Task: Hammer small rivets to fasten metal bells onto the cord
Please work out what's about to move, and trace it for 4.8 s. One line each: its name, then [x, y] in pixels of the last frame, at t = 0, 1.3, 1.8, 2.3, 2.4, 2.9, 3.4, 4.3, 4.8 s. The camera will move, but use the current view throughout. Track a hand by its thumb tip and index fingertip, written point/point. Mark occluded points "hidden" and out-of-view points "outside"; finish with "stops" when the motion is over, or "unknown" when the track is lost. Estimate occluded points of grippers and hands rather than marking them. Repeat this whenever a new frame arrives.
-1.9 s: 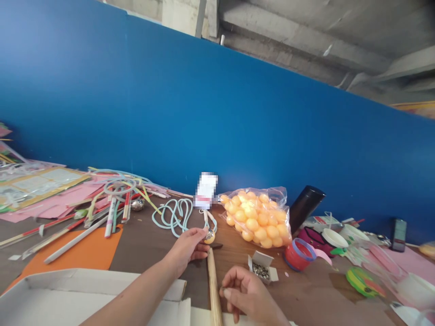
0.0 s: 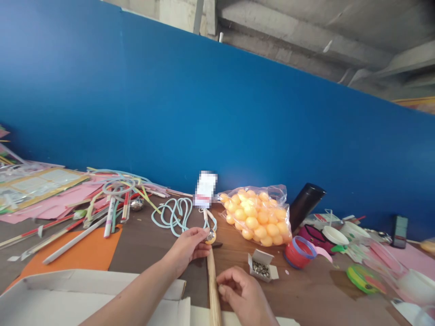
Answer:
silver and orange ball-shaped bell: [211, 237] [210, 238] [215, 241] [225, 253] [226, 254] [227, 256] stops
left hand: [210, 228]/[207, 236] [210, 229]/[208, 235] [215, 233]/[213, 240] [223, 244]/[228, 244] [224, 245]/[229, 245] [226, 248]/[230, 250] stops
right hand: [225, 290]/[218, 285] [220, 281]/[223, 284] [222, 277]/[224, 281] [233, 271]/[232, 273] [233, 270]/[232, 272] [233, 264]/[232, 267] stops

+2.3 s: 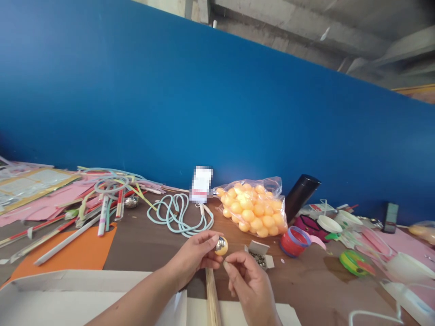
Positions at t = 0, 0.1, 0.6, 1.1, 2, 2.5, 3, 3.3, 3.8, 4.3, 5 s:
left hand: [218, 237]/[224, 237] [219, 238]/[225, 238] [222, 241]/[226, 243] [223, 241]/[226, 245] [222, 242]/[225, 246] [223, 243]/[225, 245] [222, 242]/[226, 246] [222, 241]/[226, 246] [222, 242]/[227, 247] [224, 243]/[226, 246] [217, 234]/[221, 240]
right hand: [228, 262]/[227, 265] [228, 261]/[227, 264] [229, 255]/[228, 259] [230, 255]/[229, 260] [230, 255]/[231, 261] [230, 255]/[231, 260] [231, 257]/[231, 261] [230, 257]/[231, 261] [230, 257]/[230, 261] [229, 256]/[231, 261] [232, 254]/[232, 259]

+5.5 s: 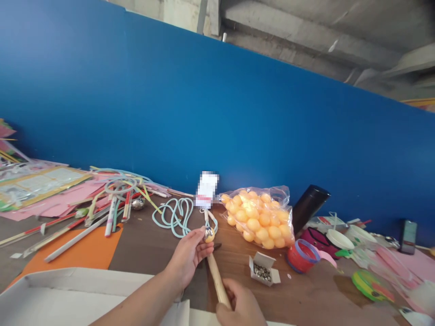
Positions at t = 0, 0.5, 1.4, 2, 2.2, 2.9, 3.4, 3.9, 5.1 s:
wooden-handled hammer: [217, 279] [227, 263] stops
right hand: [225, 306]/[217, 289] [224, 277]/[225, 267] stops

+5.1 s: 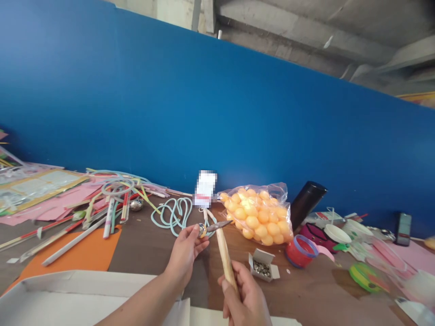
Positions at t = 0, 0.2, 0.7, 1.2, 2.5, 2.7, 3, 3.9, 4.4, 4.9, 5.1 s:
wooden-handled hammer: [226, 262] [231, 260] [223, 264] [228, 262] [224, 266] [221, 273] [216, 278] [212, 283] stops
right hand: [223, 276]/[223, 265] [227, 273]/[228, 261] [223, 278]/[223, 265] [224, 277]/[225, 264] [223, 279]/[222, 267] [220, 287]/[217, 275] [216, 290]/[214, 276] [226, 275]/[222, 274] [256, 262]/[252, 256] [260, 265]/[257, 268] [261, 266]/[258, 272]

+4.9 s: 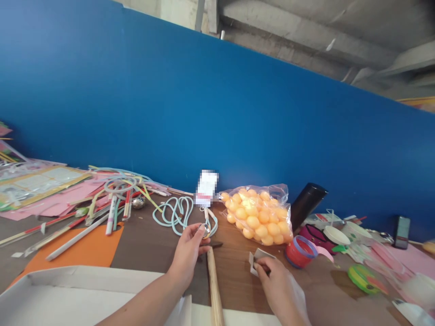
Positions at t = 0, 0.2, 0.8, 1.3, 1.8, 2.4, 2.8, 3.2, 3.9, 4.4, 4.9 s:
silver and orange ball-shaped bell: [205, 231] [206, 231] [207, 232] [208, 233] [210, 234] [211, 234] stops
small metal rivet: hidden hidden [256, 256] [232, 270] [236, 267] [234, 267] hidden hidden hidden hidden hidden
left hand: [204, 227]/[203, 227] [205, 227]/[204, 228] [206, 226]/[205, 227] [206, 227]/[206, 228] [207, 228]/[207, 229] [210, 229]/[209, 230] stops
right hand: [260, 264]/[257, 267] [261, 266]/[259, 272] [256, 257]/[255, 260] [236, 266]/[231, 266] [234, 265]/[233, 269] [233, 267]/[230, 268] [231, 270]/[228, 267] [231, 268]/[226, 265] [225, 271]/[223, 275] [226, 267]/[224, 270] [225, 269]/[225, 277]

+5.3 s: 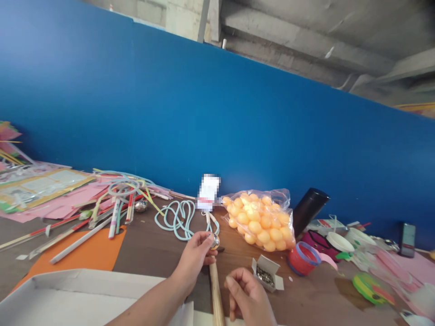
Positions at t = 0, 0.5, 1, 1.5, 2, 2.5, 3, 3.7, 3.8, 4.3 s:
silver and orange ball-shaped bell: [215, 242] [216, 242] [216, 243] [218, 245] [218, 246] [221, 251] [222, 253] [211, 237] [211, 237] [214, 240]
left hand: [214, 235]/[213, 237] [214, 235]/[214, 238] [215, 236]/[215, 239] [217, 238]/[216, 242] [220, 241]/[218, 243] [223, 246]/[222, 247] [225, 248]/[222, 248] [209, 231]/[209, 234] [209, 230]/[208, 235] [211, 232]/[212, 237]
right hand: [228, 275]/[228, 286] [228, 275]/[228, 287] [227, 275]/[227, 287] [226, 278]/[226, 287] [220, 291]/[220, 294] [220, 294]/[218, 296] [220, 291]/[219, 293] [223, 245]/[222, 251] [220, 240]/[218, 248] [222, 245]/[220, 245]

